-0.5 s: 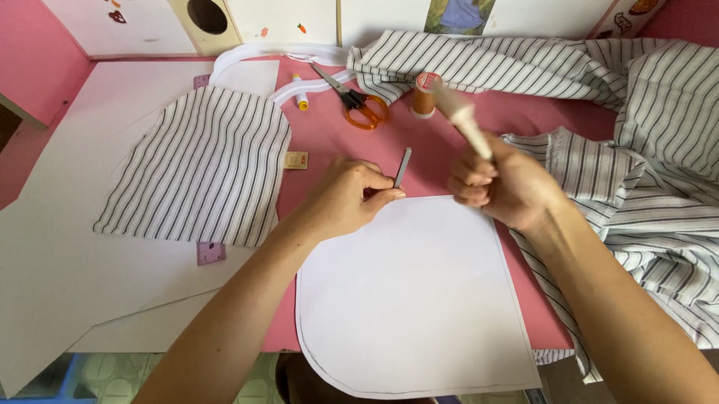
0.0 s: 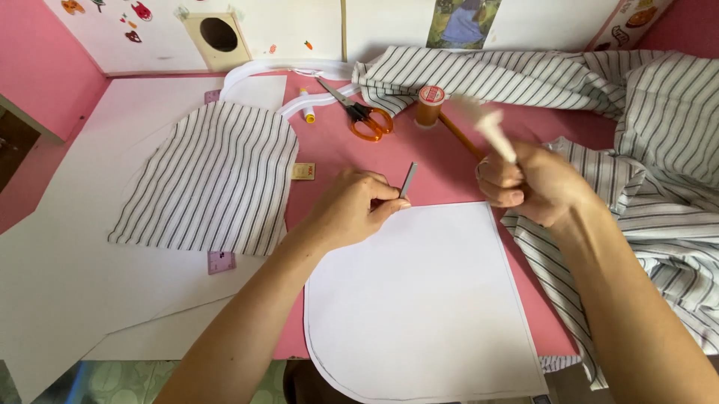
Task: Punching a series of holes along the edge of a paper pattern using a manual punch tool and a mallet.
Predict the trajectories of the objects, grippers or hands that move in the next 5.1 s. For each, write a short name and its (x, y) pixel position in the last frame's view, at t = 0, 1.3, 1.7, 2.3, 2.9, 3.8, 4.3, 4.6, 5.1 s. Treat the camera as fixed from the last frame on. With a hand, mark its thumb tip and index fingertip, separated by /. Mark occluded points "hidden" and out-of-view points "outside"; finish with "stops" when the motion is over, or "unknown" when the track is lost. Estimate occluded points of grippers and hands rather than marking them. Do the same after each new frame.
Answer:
small wooden mallet: (491, 132) (420, 165) (420, 164) (422, 162) (507, 111) (454, 159) (432, 166) (437, 152) (417, 166)
metal punch tool: (408, 182) (402, 185) (404, 183) (404, 183) (407, 184) (400, 184) (388, 184) (385, 178) (390, 187)
right hand: (492, 152)/(524, 176) (446, 148)/(472, 189) (447, 150)/(472, 190) (448, 147)/(472, 190) (507, 126)/(531, 169) (471, 143)/(495, 183) (476, 145)/(498, 189) (461, 140)/(483, 186) (452, 144)/(472, 189)

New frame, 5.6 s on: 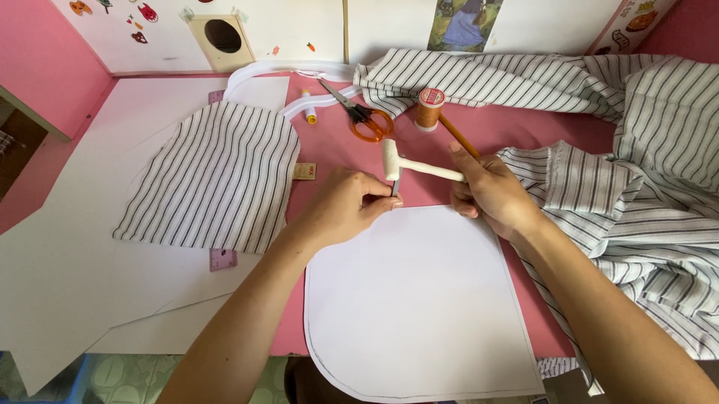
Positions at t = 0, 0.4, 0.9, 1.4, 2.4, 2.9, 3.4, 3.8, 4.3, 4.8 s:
small wooden mallet: (415, 165) (416, 162) (416, 163) (416, 164) (436, 146) (456, 153) (426, 159) (406, 171) stops
metal punch tool: (395, 187) (395, 186) (395, 187) (395, 187) (399, 184) (396, 183) (388, 173) (389, 179) (390, 182) (389, 187)
left hand: (390, 203)/(396, 203) (388, 202)/(396, 203) (388, 204)/(391, 209) (387, 203)/(392, 207) (393, 207)/(396, 210) (392, 206)/(397, 205) (388, 202)/(393, 202) (389, 201)/(388, 195) (386, 203)/(391, 195) (395, 201)/(375, 214)
right hand: (448, 141)/(469, 188) (451, 140)/(468, 185) (447, 141)/(464, 186) (449, 142)/(465, 186) (461, 134)/(481, 181) (478, 133)/(497, 173) (453, 138)/(470, 186) (444, 144)/(461, 189) (445, 144)/(463, 186) (446, 145)/(475, 181)

